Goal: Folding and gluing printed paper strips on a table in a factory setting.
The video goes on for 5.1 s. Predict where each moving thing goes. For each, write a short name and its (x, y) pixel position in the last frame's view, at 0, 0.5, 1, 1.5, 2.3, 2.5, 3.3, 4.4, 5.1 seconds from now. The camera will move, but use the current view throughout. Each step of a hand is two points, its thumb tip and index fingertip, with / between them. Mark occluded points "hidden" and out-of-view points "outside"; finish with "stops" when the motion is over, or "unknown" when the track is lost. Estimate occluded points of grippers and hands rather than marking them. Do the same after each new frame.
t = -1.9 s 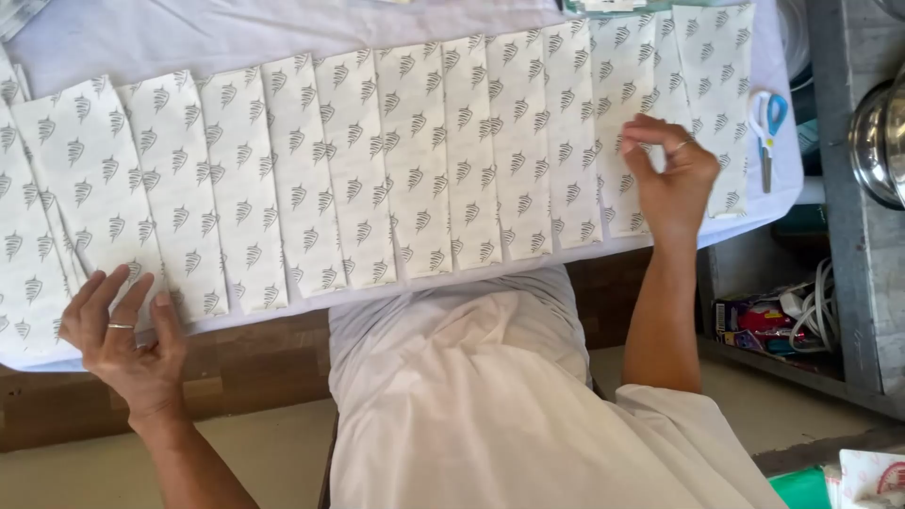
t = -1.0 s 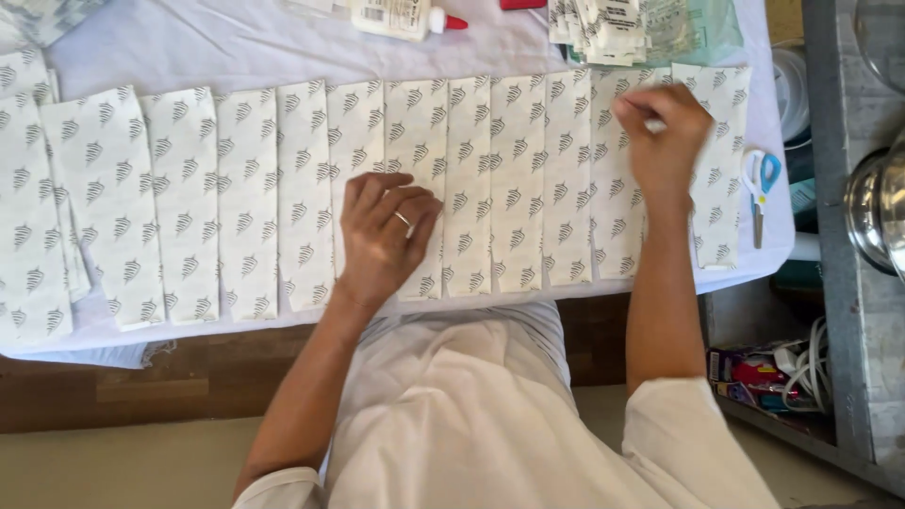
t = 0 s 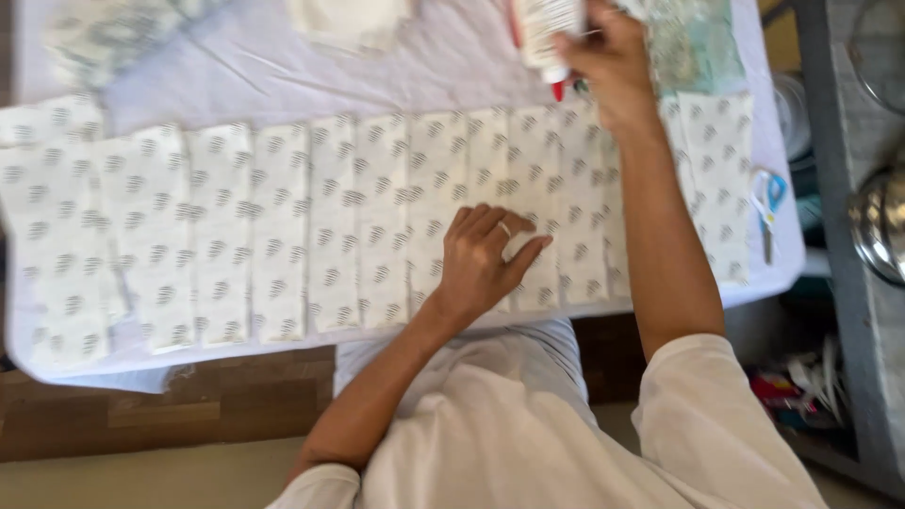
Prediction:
white glue bottle with red tip: (549, 31) (876, 295) (844, 295) (841, 291) (828, 290) (861, 302) (839, 292) (800, 283) (755, 284)
left hand: (549, 235)/(528, 233) (695, 246)/(711, 251) (717, 276)/(709, 259) (703, 290)/(711, 256) (704, 289)/(710, 254) (725, 289)/(712, 251) (696, 255)/(708, 257) (668, 282)/(667, 265) (663, 291)/(675, 258)
right hand: (553, 46)/(558, 6) (855, 299)/(896, 292) (813, 294)/(864, 295) (812, 290)/(856, 293) (795, 287)/(836, 288) (832, 300)/(862, 308) (809, 289)/(855, 290) (773, 285)/(807, 279) (722, 282)/(765, 280)

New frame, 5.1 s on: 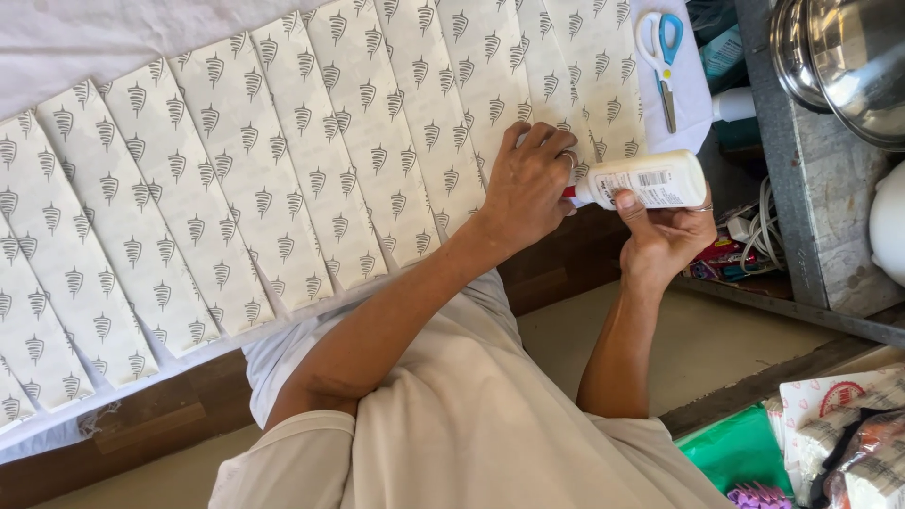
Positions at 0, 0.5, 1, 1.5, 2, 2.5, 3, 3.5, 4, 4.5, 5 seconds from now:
white glue bottle with red tip: (643, 182) (664, 179) (656, 178) (691, 183) (592, 194) (631, 191) (612, 188) (597, 196) (525, 214) (553, 206) (569, 198)
left hand: (565, 203)/(568, 164) (563, 182)/(569, 163) (551, 165)/(571, 166) (513, 169)/(517, 173) (516, 230)/(513, 191) (515, 212)/(513, 187) (503, 194)/(513, 189) (467, 230)/(464, 218) (469, 253)/(463, 219) (463, 230)/(464, 217) (447, 217)/(462, 217)
right hand: (615, 185)/(660, 171) (637, 180)/(680, 168) (634, 184)/(668, 162) (671, 189)/(707, 167) (570, 207)/(606, 181) (611, 203)/(647, 181) (589, 200)/(629, 174) (580, 204)/(617, 174) (510, 233)/(539, 203) (539, 221)/(571, 193) (552, 214)/(584, 182)

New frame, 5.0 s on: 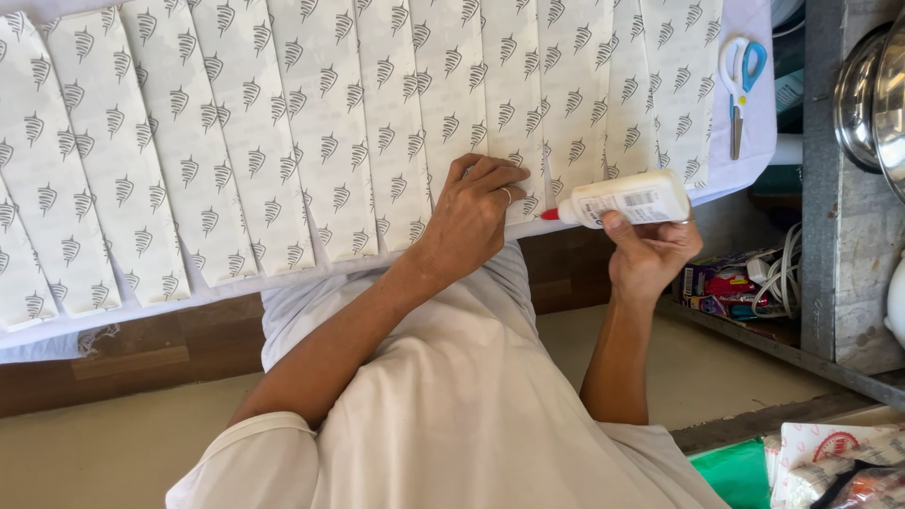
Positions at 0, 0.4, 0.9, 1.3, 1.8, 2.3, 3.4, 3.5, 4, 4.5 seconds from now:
white glue bottle with red tip: (626, 199) (599, 201) (517, 213) (564, 213) (574, 205) (497, 209) (464, 215) (491, 209) (444, 213) (396, 218)
left hand: (506, 195)/(520, 198) (461, 217)/(462, 212) (462, 249)/(461, 214) (462, 229)/(461, 211) (448, 210)/(458, 214) (407, 254)/(403, 230) (389, 227)/(399, 230) (385, 227)/(397, 230) (343, 253)/(336, 244) (344, 278)/(328, 246)
right hand: (606, 212)/(644, 187) (579, 213)/(622, 179) (503, 231)/(529, 206) (550, 230)/(582, 203) (558, 223)/(589, 193) (482, 229)/(508, 197) (455, 236)/(479, 205) (480, 229)/(506, 199) (437, 233)/(459, 201) (394, 240)/(409, 210)

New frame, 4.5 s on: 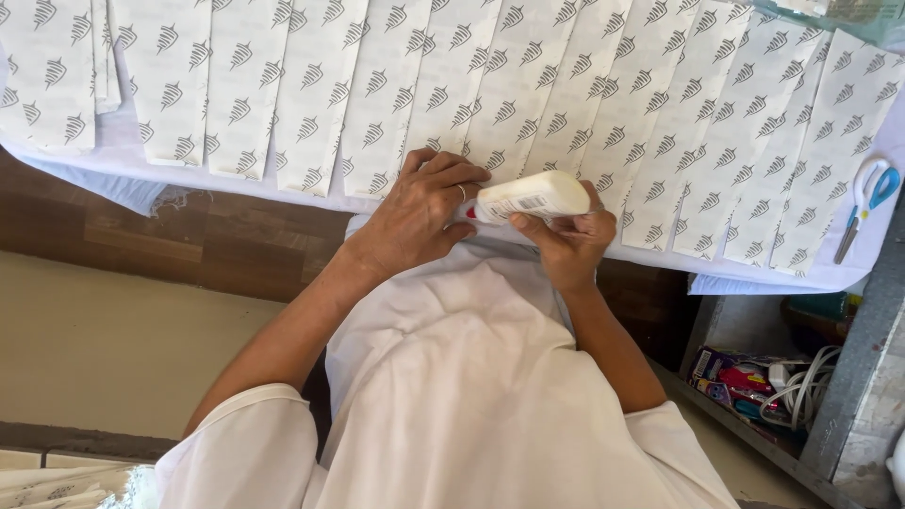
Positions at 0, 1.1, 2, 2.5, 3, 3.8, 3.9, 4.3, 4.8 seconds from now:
white glue bottle with red tip: (532, 198) (579, 198) (512, 186) (480, 181) (467, 165) (458, 161) (446, 164) (424, 162) (385, 142)
left hand: (472, 233)/(476, 198) (432, 179)/(438, 181) (414, 212)/(413, 185) (395, 188)/(410, 189) (359, 189)/(355, 178) (355, 199)/(351, 176) (357, 197)/(352, 175) (332, 178)/(348, 180) (292, 184)/(280, 173)
right hand: (521, 217)/(548, 195) (562, 214)/(595, 188) (500, 205)/(524, 180) (472, 205)/(497, 177) (457, 189)/(481, 158) (456, 186)/(475, 157) (440, 188)/(461, 159) (420, 187)/(438, 158) (374, 168)/(395, 130)

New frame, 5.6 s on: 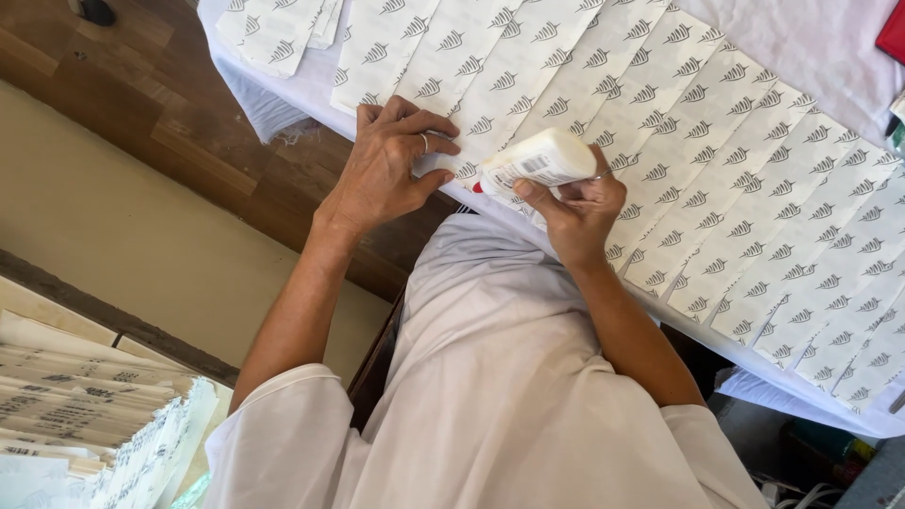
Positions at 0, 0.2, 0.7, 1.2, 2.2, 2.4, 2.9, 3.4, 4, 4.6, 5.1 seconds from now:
white glue bottle with red tip: (539, 163) (523, 160) (536, 163) (482, 109) (448, 106) (436, 101) (461, 70) (371, 50) (411, 68) (413, 71) (443, 33)
left hand: (448, 180)/(454, 157) (449, 171)/(454, 154) (434, 152)/(454, 156) (395, 132)/(393, 119) (380, 126)/(386, 118) (359, 118)/(381, 124) (345, 92)/(333, 79) (325, 125)/(330, 87) (339, 110)/(332, 85) (312, 105)/(332, 84) (312, 104)/(332, 83)
right hand: (518, 185)/(549, 157) (509, 184)/(539, 159) (518, 187)/(550, 157) (459, 132)/(490, 102) (425, 127)/(454, 105) (413, 124)/(441, 104) (434, 96)/(470, 47) (347, 78)/(368, 44) (384, 95)/(411, 53) (386, 94)/(411, 56) (418, 54)/(446, 15)

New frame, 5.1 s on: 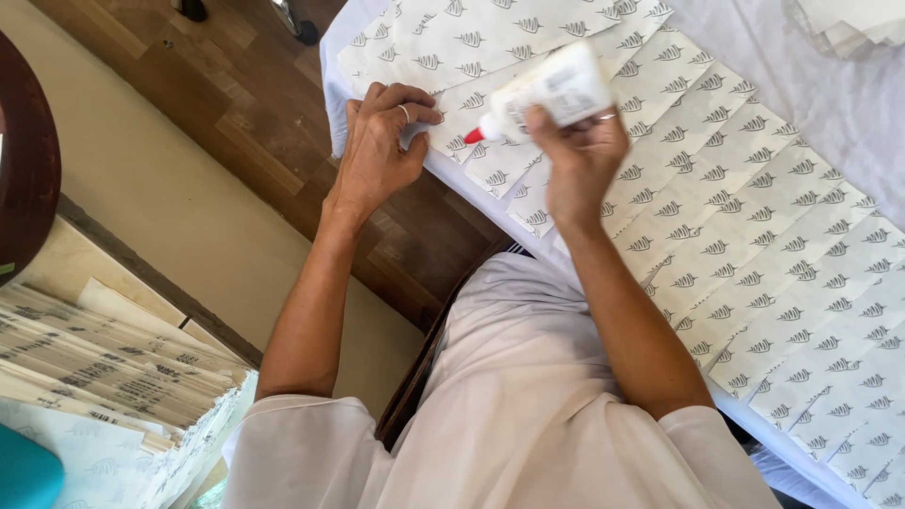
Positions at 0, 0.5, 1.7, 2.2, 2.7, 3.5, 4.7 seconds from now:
white glue bottle with red tip: (549, 96) (640, 103) outside stops
small stack of printed paper strips: (460, 35) (485, 7) outside (431, 4) (436, 2) outside hidden
left hand: (414, 138)/(437, 123) (443, 73)/outside (419, 64)/outside (445, 53)/(377, 12) (404, 43)/(386, 8) (367, 32)/(389, 7) outside
right hand: (528, 114)/(560, 84) (636, 112)/(644, 101) outside unknown

